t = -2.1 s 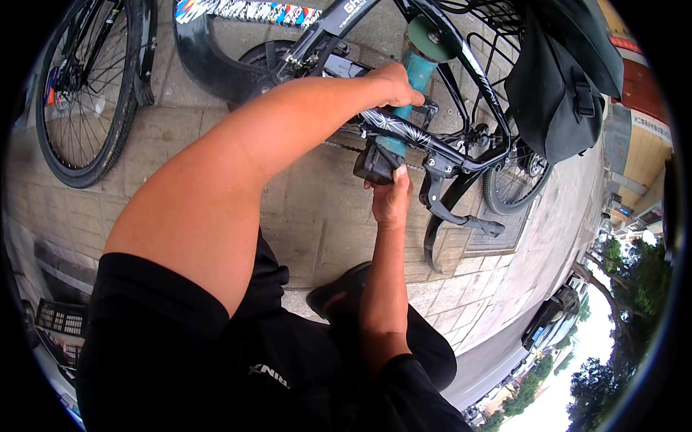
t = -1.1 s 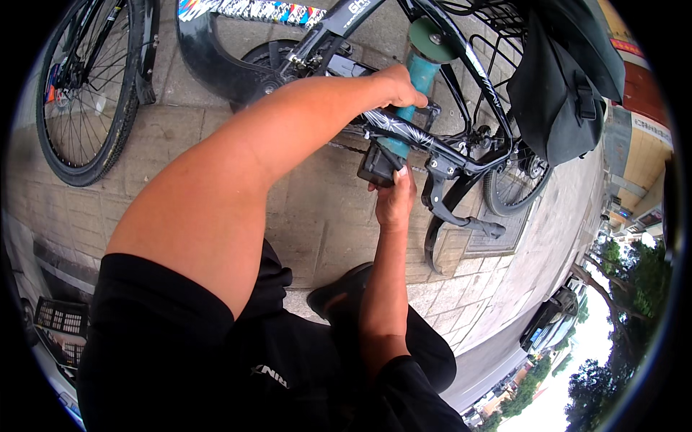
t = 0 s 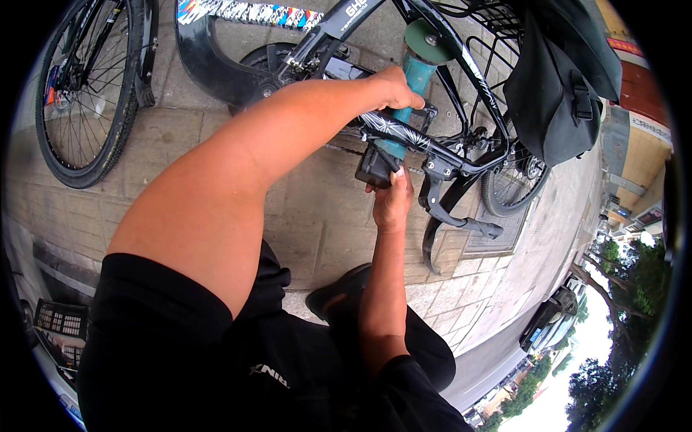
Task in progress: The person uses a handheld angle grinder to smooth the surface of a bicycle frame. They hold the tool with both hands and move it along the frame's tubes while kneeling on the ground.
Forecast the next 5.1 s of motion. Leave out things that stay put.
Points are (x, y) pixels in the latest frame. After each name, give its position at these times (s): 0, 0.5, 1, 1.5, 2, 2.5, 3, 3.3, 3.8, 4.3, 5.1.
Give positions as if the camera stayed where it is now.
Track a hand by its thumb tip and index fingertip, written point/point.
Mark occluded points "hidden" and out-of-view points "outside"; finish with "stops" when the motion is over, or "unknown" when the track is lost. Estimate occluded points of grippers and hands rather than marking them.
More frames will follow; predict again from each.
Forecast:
right hand: (399, 170)/(393, 151) (407, 169)/(384, 151) (418, 169)/(394, 157) (415, 165)/(394, 157) (406, 167)/(398, 148) (407, 171)/(389, 152) (410, 170)/(386, 158) (410, 169)/(387, 159) (409, 167)/(391, 152) (406, 168)/(392, 151) (398, 167)/(391, 147)

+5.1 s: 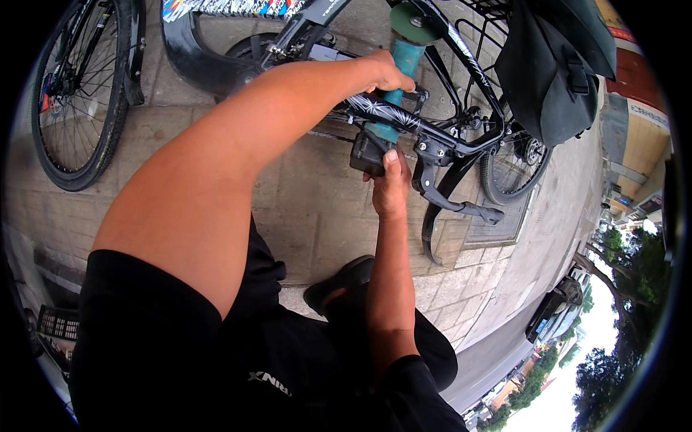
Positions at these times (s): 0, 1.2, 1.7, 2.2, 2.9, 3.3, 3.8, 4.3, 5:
right hand: (391, 153)/(384, 134) (389, 152)/(382, 133) (389, 151)/(383, 133) (388, 149)/(382, 134) (390, 150)/(381, 131) (391, 153)/(381, 133) (390, 152)/(380, 133) (393, 153)/(375, 135) (377, 128)/(373, 112)

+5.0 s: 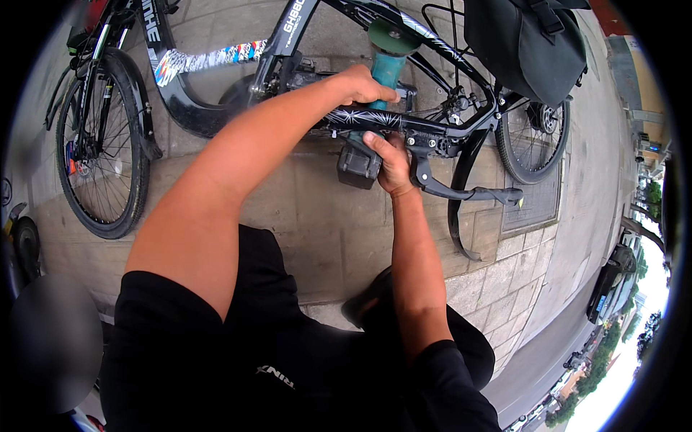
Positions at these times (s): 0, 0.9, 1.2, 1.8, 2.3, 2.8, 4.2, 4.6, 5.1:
teal cordless angle grinder: (377, 105) (375, 99) (372, 97) (378, 99) (384, 113) (387, 140) (403, 171) (406, 203) (423, 271)
left hand: (395, 100)/(373, 95) (384, 80)/(377, 87) (380, 78)/(375, 86) (386, 83)/(378, 91) (365, 97)/(353, 102) (364, 82)/(354, 84) (405, 59)/(394, 67) (460, 69)/(439, 81) (491, 142)/(476, 130)
right hand: (368, 135)/(364, 121) (370, 141)/(362, 123) (366, 137)/(358, 121) (368, 141)/(363, 123) (372, 152)/(367, 137) (376, 180)/(370, 163) (384, 210)/(384, 186) (384, 240)/(384, 218) (402, 311)/(395, 289)

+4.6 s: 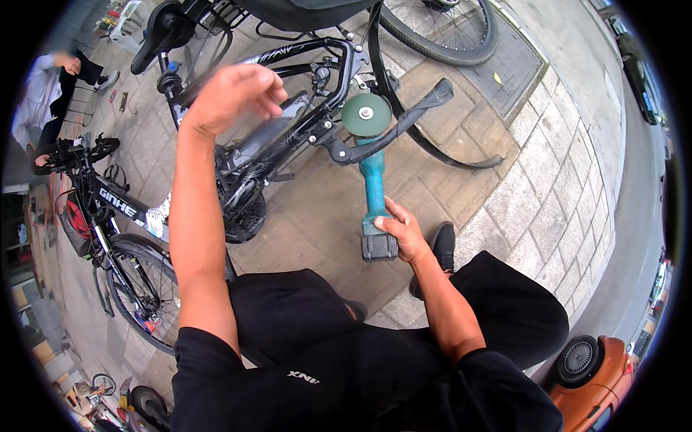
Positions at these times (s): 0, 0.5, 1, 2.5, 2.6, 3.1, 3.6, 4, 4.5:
teal cordless angle grinder: (373, 178) (424, 222) (551, 217) (503, 210) stops
left hand: (268, 73)/(277, 90) (328, 94)/(317, 96) (357, 159)/(341, 146) (386, 160)/(384, 155) (386, 155)/(380, 149) (374, 166)/(362, 157) (316, 285)/(314, 273) outside/(287, 421) outside
right hand: (378, 221)/(379, 200) (434, 269)/(426, 251) (567, 256)/(535, 211) (498, 237)/(505, 234) (498, 233)/(504, 229) (410, 87)/(359, 58) unknown

